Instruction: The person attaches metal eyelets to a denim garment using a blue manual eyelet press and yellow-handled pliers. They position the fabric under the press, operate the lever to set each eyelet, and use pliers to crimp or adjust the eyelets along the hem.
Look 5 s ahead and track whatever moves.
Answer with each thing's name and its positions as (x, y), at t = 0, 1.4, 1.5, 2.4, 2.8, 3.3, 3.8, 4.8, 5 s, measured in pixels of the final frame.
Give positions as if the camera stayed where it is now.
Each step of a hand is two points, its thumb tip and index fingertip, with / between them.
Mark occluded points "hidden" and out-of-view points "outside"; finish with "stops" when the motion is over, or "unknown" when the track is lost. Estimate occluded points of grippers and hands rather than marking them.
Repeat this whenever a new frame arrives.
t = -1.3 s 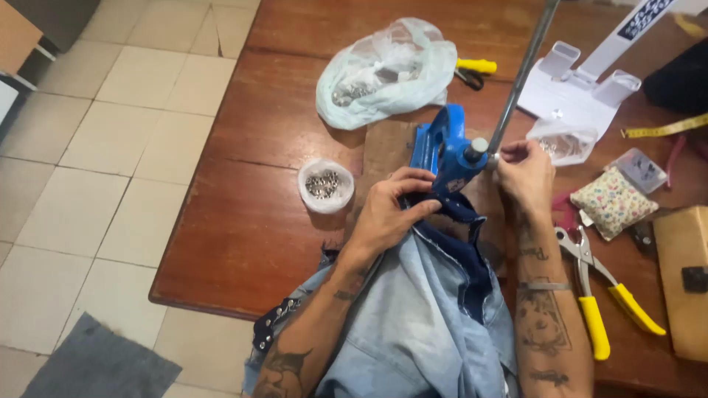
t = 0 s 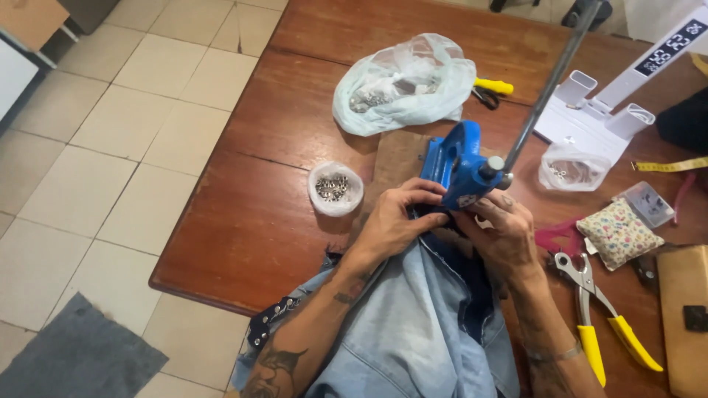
light blue denim garment: (404, 321) (402, 319) (402, 319) (377, 313) (383, 307) (407, 319) (411, 318) outside (407, 385)
metal lever of the blue eyelet press: (555, 75) (555, 75) (555, 75) (498, 284) (491, 281) (644, 24) (554, 76) stops
left hand: (448, 220)/(449, 203) (520, 71)/(522, 35) (548, 40)/(546, 3) outside outside outside (513, 76)/(481, 55) (433, 332)/(423, 357) (421, 297)/(399, 327)
right hand: (453, 209)/(461, 207) (449, 212)/(458, 212) (448, 212)/(459, 212) (455, 212)/(465, 211) (455, 215)/(467, 213) (468, 202)/(456, 194) (463, 208)/(466, 219) (496, 339)/(488, 351) (479, 313)/(480, 340)

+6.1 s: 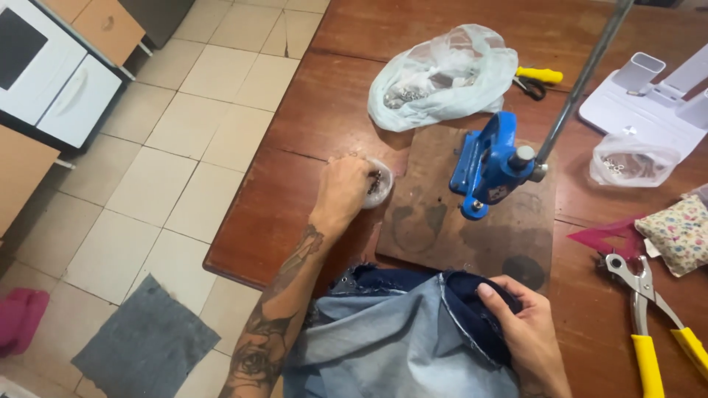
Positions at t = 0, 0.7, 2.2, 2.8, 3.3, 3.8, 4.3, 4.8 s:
light blue denim garment: (404, 337) (405, 344) (423, 378) (434, 342) (432, 330) (437, 328) (433, 319) (434, 321)
small metal eyelet: hidden (449, 193) (475, 209) (475, 209) hidden hidden hidden hidden
left hand: (370, 177)/(367, 182) (446, 196)/(443, 195) (447, 283)/(454, 285) (458, 232)/(460, 236) (465, 193)/(462, 201) (469, 198)/(461, 203) (468, 200)/(462, 204) (470, 209)/(458, 188)
right hand: (481, 287)/(477, 294) (475, 286)/(472, 292) (487, 286)/(479, 289) (485, 230)/(477, 236) (487, 191)/(483, 202) (483, 191)/(484, 201) (483, 195)/(484, 200) (483, 202)/(488, 205)

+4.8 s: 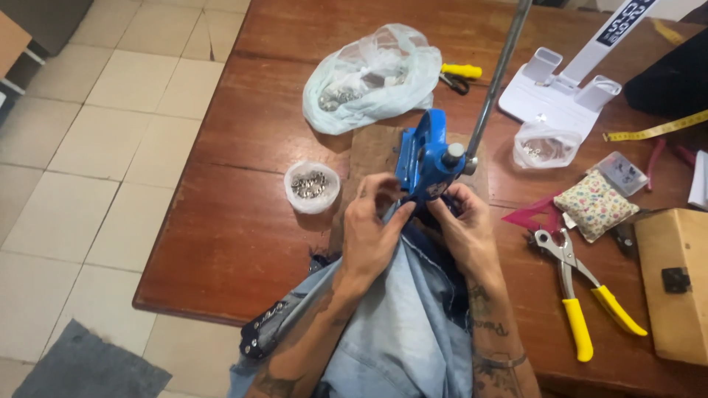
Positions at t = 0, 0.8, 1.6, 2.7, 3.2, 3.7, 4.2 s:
left hand: (413, 203)/(400, 184) (425, 209)/(422, 189) stops
right hand: (425, 194)/(431, 196) (448, 181)/(449, 175) (479, 159)/(492, 152) (488, 155)/(492, 155) (429, 199)/(436, 200) (421, 202)/(424, 194) (421, 205)/(423, 189)

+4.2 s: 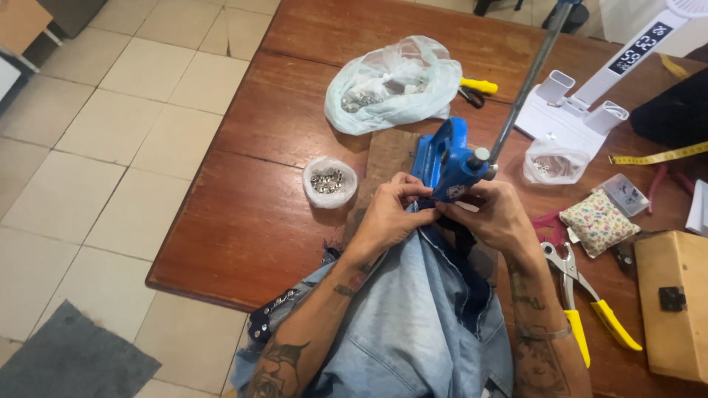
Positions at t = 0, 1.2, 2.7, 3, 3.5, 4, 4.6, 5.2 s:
light blue denim garment: (398, 315) (405, 318) (410, 314) (410, 318) (415, 340) outside outside outside
metal lever of the blue eyelet press: (538, 64) (606, 148) (543, 56) (537, 82) stops
left hand: (440, 214)/(436, 193) (637, 167)/(672, 118) outside (546, 21)/(534, 17) (427, 244)/(412, 231) (429, 334)/(441, 338) (428, 385)/(432, 358) (409, 353)/(422, 357)
right hand: (437, 209)/(440, 194) (560, 103)/(593, 88) (453, 196)/(446, 204) (449, 200)/(451, 203) (459, 234)/(462, 230) (479, 361)/(483, 322) (460, 382)/(459, 364) (465, 346)/(455, 344)

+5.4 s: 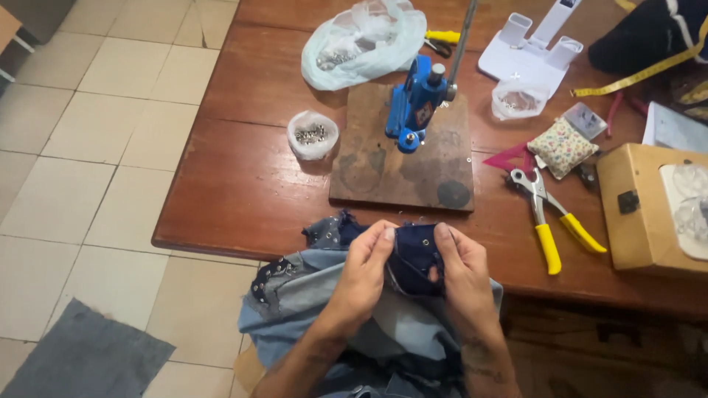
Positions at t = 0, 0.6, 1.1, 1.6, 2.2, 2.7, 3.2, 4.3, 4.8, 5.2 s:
light blue denim garment: (382, 304) (381, 296) (378, 280) (372, 284) (369, 289) (371, 286) (373, 284) (389, 250) (387, 244) (389, 239)
left hand: (392, 230)/(403, 245) (387, 229)/(398, 237) (387, 229)/(389, 240) (389, 230)/(392, 238) (386, 232)/(389, 242) (385, 229)/(389, 242) (385, 229)/(390, 241) (399, 137)/(405, 148) (402, 118)/(403, 130) (400, 122)/(400, 133)
right hand: (437, 229)/(428, 252) (446, 208)/(452, 205) (323, 136)/(321, 140) (308, 120)/(317, 125) (417, 149)/(423, 141) (412, 140)/(418, 128) (410, 145)/(432, 117) (423, 152)/(424, 165) (420, 136)/(423, 154) (418, 134)/(422, 153)

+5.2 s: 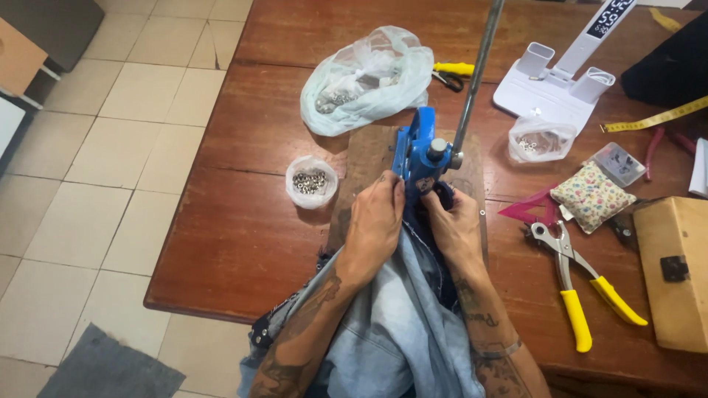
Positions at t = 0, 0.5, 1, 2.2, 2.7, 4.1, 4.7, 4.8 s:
light blue denim garment: (387, 312) (385, 308) (386, 305) (408, 296) (394, 307) (392, 310) stops
left hand: (397, 185)/(399, 193) (398, 188)/(397, 190) (407, 195)/(408, 178) (419, 213)/(414, 197) (419, 211)/(415, 191) (419, 213)/(416, 187) (411, 202)/(404, 163) (400, 128)/(392, 89)
right hand: (421, 189)/(425, 209) (421, 194)/(425, 211) (418, 193)/(424, 205) (484, 208)/(488, 203) (415, 201)/(424, 201) (414, 202)/(418, 196) stops

